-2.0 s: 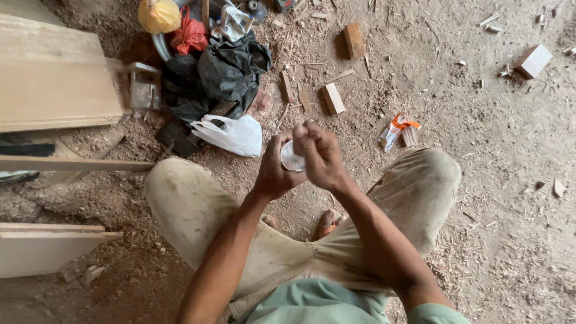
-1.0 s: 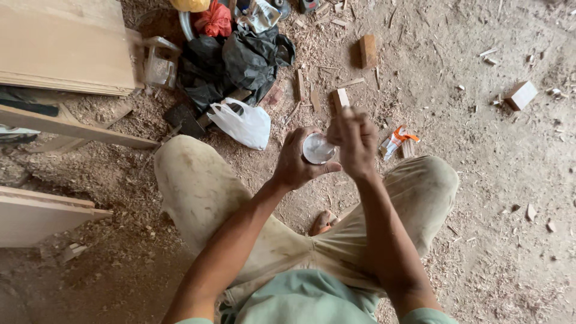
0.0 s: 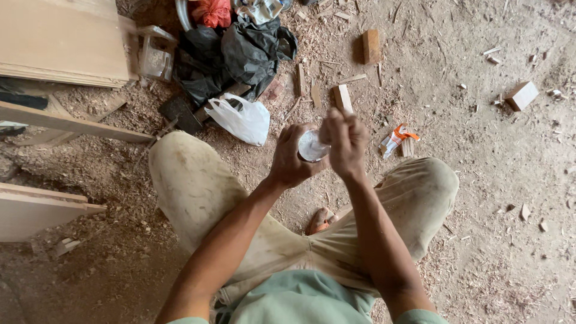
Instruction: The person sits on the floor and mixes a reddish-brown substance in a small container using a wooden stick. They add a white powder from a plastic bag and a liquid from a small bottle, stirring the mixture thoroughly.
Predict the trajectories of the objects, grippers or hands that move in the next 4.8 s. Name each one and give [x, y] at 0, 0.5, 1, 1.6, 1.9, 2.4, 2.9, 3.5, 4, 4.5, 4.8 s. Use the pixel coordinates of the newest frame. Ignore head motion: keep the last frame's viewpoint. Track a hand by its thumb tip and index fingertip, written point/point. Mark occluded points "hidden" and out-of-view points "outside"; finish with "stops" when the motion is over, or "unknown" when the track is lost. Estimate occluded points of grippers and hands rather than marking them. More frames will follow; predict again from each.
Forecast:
wooden stirring stick: [328, 137] [327, 137] [325, 140] [334, 137] [333, 136] [335, 138] [336, 138] [340, 145] [343, 151] [342, 147] [341, 140]
left hand: [327, 157]/[313, 127] [328, 158]/[313, 128] [328, 158]/[312, 126] [328, 158]/[314, 126] [330, 159]/[315, 126] [330, 158]/[317, 126] [331, 159]/[318, 128] [324, 149]/[319, 125] [326, 143]/[324, 128] [331, 150]/[323, 138] [329, 149]/[323, 137]
right hand: [336, 112]/[335, 136] [336, 117]/[336, 142] [333, 119]/[334, 143] [345, 115]/[343, 139] [344, 116]/[343, 140] [346, 117]/[345, 142] [353, 116]/[352, 140] [336, 121]/[331, 139] [333, 138]/[335, 159] [336, 139]/[333, 160] [331, 132]/[328, 156]

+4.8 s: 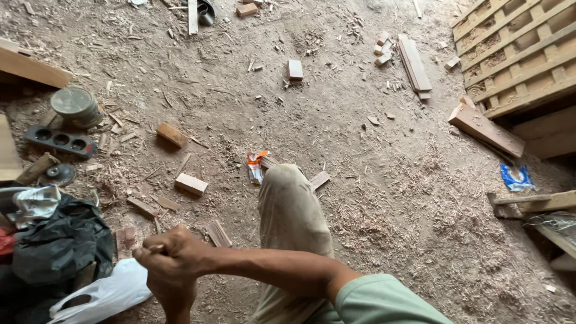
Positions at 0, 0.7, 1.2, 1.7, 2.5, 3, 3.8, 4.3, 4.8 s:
small plastic mixing cup: hidden [166, 253] [175, 250] [171, 255] [186, 251] [183, 254] [186, 250] [180, 237] hidden
wooden stirring stick: [156, 248] [165, 240] [186, 234] [175, 246] [199, 221] [185, 242] [192, 243] [168, 209] [175, 213]
left hand: [177, 249]/[167, 247] [184, 246]/[148, 243] [187, 246]/[150, 244] [184, 252]/[146, 245] [197, 248]/[157, 243] [198, 252]/[150, 241] [202, 253]/[155, 240] [190, 246]/[151, 236] [183, 268]/[156, 260]
right hand: [138, 257]/[162, 267] [147, 231]/[165, 246] [163, 212]/[177, 227] [150, 237]/[176, 239] [173, 195]/[184, 214] [168, 238]/[189, 246] [172, 234]/[197, 235] [159, 188]/[163, 164] [125, 269]/[117, 261]

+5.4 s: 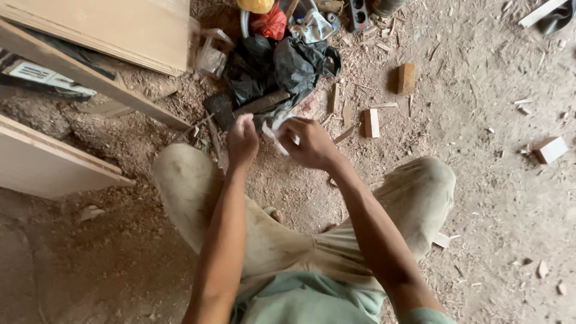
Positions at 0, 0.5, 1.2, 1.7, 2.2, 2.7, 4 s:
white plastic bag of powder: [275, 133] [338, 175] [333, 202] [334, 203] [337, 205] [339, 206] [328, 184]
left hand: [250, 120]/[254, 115] [329, 171]/[364, 180] [350, 194]/[375, 203] [359, 195]/[379, 204] [358, 187]/[371, 193] [360, 190]/[369, 192] [349, 184]/[349, 178]
right hand: [284, 131]/[282, 135] [365, 104]/[362, 112] [339, 139]/[345, 148] [342, 141]/[346, 152] [341, 146]/[346, 153] [344, 146]/[345, 152] [328, 116]/[328, 117]

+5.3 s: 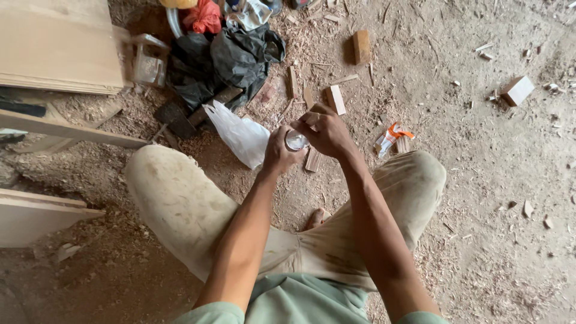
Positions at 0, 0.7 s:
left hand: [305, 151]/[291, 130] [298, 163]/[288, 129]
right hand: [298, 122]/[302, 127] [321, 107]/[315, 131]

